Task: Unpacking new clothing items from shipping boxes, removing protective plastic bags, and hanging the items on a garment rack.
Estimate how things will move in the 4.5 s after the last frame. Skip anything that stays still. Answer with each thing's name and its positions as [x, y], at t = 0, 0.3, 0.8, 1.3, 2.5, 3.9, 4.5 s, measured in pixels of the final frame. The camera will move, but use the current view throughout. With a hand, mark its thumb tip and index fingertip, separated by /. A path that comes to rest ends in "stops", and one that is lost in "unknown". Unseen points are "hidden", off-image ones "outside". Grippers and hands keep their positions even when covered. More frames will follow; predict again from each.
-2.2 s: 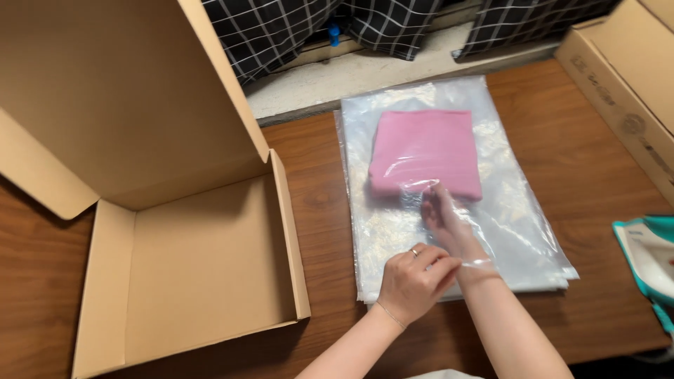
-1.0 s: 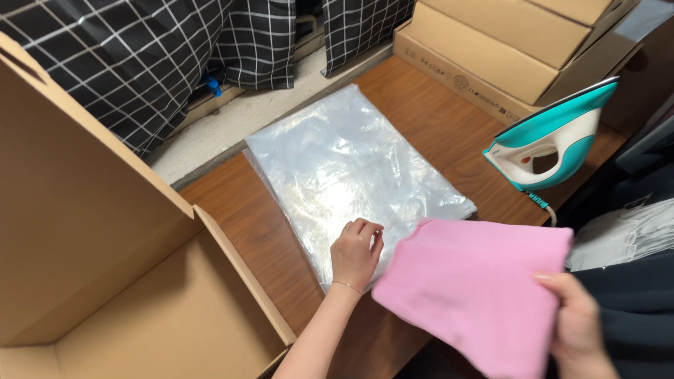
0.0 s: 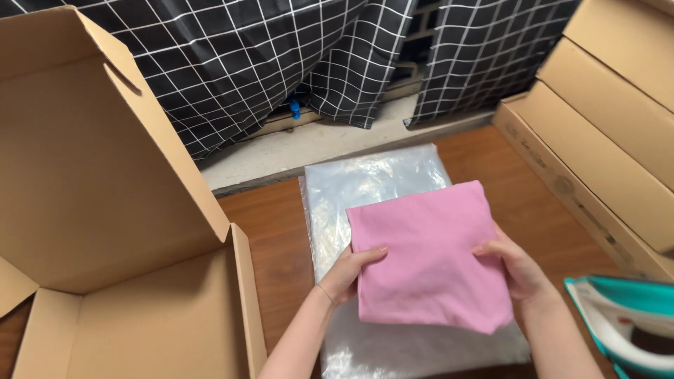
pink T-shirt: [430, 258] [403, 241] stops
clear plastic bag: [405, 258] [405, 258] [405, 258] [405, 258] [405, 258] [383, 248] [385, 249]
left hand: [390, 248]/[379, 234] [365, 234]/[340, 218] [385, 184]/[372, 166] [338, 179]/[320, 166] [352, 310]/[326, 284] [493, 336]/[491, 330] [509, 339]/[505, 332]
right hand: [467, 245]/[466, 207] [439, 219]/[445, 199] [387, 173]/[382, 161] [417, 161]/[420, 147] [501, 317]/[496, 287] [519, 338]/[512, 330] [523, 335]/[517, 331]

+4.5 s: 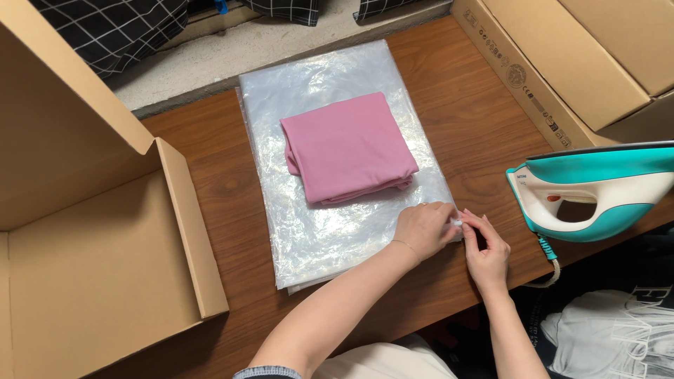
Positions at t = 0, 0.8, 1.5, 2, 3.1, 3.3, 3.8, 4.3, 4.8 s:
pink T-shirt: [349, 147] [349, 147] [349, 147] [349, 147] [368, 172] [368, 215] [382, 356] outside outside
clear plastic bag: [342, 163] [351, 159] [351, 155] [351, 155] [357, 157] stops
left hand: [452, 228]/[449, 223] [395, 245]/[389, 244] [300, 267]/[298, 265] [287, 269]/[279, 274] [359, 185]/[339, 178] [356, 224]/[348, 199] outside/[338, 354] outside outside
right hand: [464, 223]/[460, 220] [462, 224]/[459, 222] [462, 224]/[460, 224] [465, 226]/[458, 222] [461, 229]/[473, 216] [470, 252]/[494, 236] [440, 375]/[419, 347] outside outside

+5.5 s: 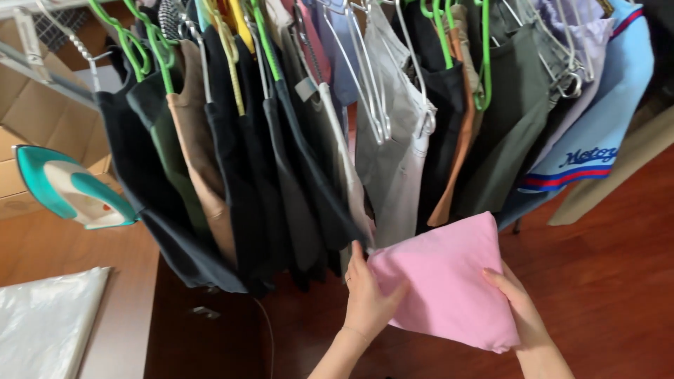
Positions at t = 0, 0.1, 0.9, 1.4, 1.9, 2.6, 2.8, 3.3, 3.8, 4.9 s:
pink T-shirt: [448, 282] [456, 280] [398, 272] [370, 275] [330, 244] [337, 289] [344, 294] [344, 294] [312, 290] [353, 268]
left hand: [408, 285]/[358, 246] [440, 304]/[395, 247] [398, 275]/[413, 253] [328, 218]/[334, 234] [327, 221]/[333, 234] [346, 272]/[341, 260] [365, 304]/[358, 288] [368, 290]/[367, 281] [351, 262]/[351, 256] [303, 233]/[312, 223]
right hand: [484, 269]/[471, 249] [485, 267]/[476, 247] [434, 266]/[412, 258] [428, 279]/[432, 255] [335, 306]/[345, 272] [389, 263]/[382, 273] [381, 257]/[374, 276] [368, 277]/[375, 282] [353, 277]/[358, 269] [445, 273]/[434, 257]

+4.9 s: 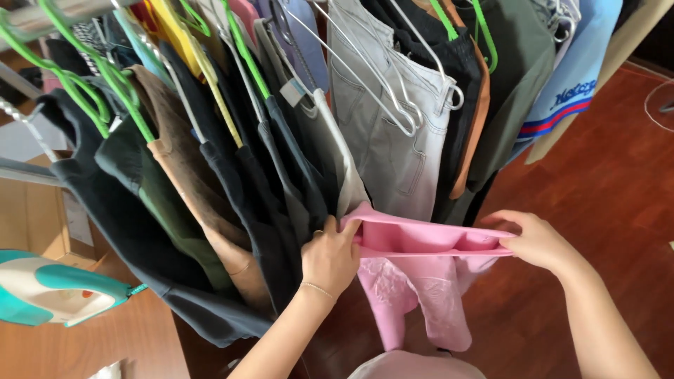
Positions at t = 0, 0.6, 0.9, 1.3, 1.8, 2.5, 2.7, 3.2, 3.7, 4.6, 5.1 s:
pink T-shirt: [421, 263] [368, 267] [368, 284] [389, 275] [407, 270] [401, 234] [408, 222] [461, 216] [447, 257] [467, 249] [494, 285]
white wire hanger: [363, 68] [351, 36] [344, 30] [372, 27] [452, 149] [512, 262] [491, 248] [548, 241] [501, 236] [471, 225] [550, 247]
left hand: [346, 244]/[352, 230] [346, 222]/[352, 213] [331, 236]/[342, 232] [363, 244]/[374, 237] [385, 233]/[392, 226] [390, 202]/[394, 201] [432, 222]/[448, 208] [460, 182]/[458, 159] [476, 228]/[470, 223] [449, 216]/[445, 219] [410, 209]/[400, 203]
right hand: [507, 239]/[484, 225] [379, 100]/[393, 68] [401, 77]/[391, 70] [423, 67]/[412, 57] [545, 227]/[534, 209] [609, 354]/[584, 331] [567, 337]/[547, 311] [601, 344]/[588, 316] [552, 296]/[524, 282] [519, 262]/[534, 240] [604, 274]/[603, 274]

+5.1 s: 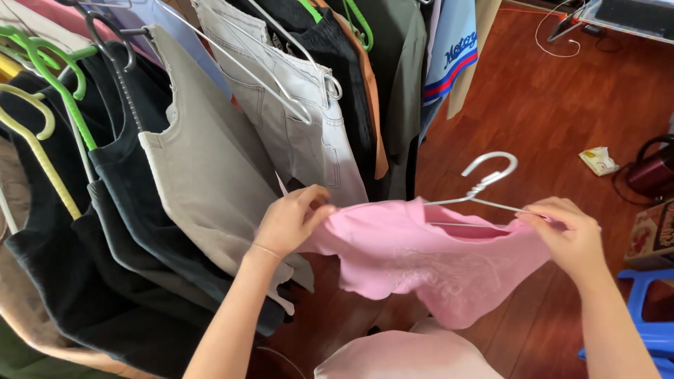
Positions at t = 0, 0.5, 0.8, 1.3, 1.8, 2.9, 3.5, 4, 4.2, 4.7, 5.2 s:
pink T-shirt: [432, 258] [428, 233] [427, 243] [439, 250] [421, 260] [402, 255] [416, 271] [443, 267] [436, 268] [429, 260] [362, 296]
white wire hanger: [469, 208] [481, 210] [504, 201] [446, 223] [388, 222] [398, 226] [414, 230] [453, 225] [451, 221] [439, 202] [311, 230]
left hand: [334, 208]/[326, 203] [300, 213]/[315, 202] [277, 213]/[294, 210] [321, 211]/[310, 191] [348, 220]/[352, 220] [360, 210]/[352, 219] [350, 244]/[345, 219] [309, 246]/[310, 249] [300, 258]/[294, 271] [300, 279]/[291, 259] [168, 171]/[93, 154]
right hand: [523, 217]/[522, 217] [524, 224]/[523, 224] [544, 218]/[541, 213] [505, 239]/[502, 244] [517, 244]/[510, 220] [463, 241]/[453, 222] [463, 241]/[461, 241] [500, 237]/[501, 236] [497, 234]/[498, 231] [481, 222]/[483, 219] [371, 283]/[377, 272]

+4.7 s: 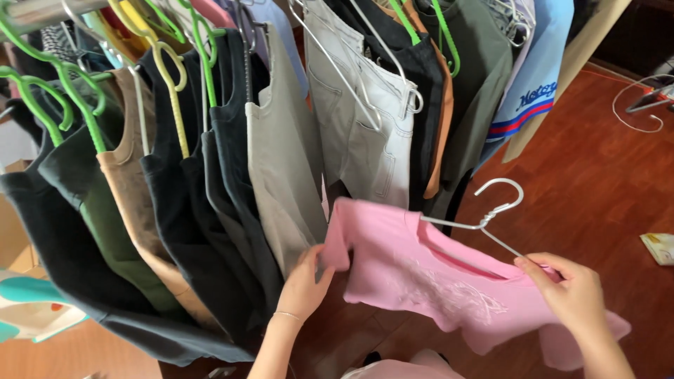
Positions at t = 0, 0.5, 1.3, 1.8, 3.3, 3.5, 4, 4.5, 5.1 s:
pink T-shirt: [458, 284] [393, 291] [319, 135] [316, 131] [355, 240] hidden hidden hidden hidden
white wire hanger: [479, 234] [353, 224] outside [277, 12] hidden hidden hidden hidden hidden
left hand: [330, 268]/[325, 249] [259, 138]/[208, 111] [262, 101]/[264, 118] [278, 142]/[257, 122] outside outside unknown
right hand: [518, 264]/[521, 262] [398, 288]/[406, 279] [314, 68]/[307, 38] [317, 120]/[310, 73] outside outside outside outside outside

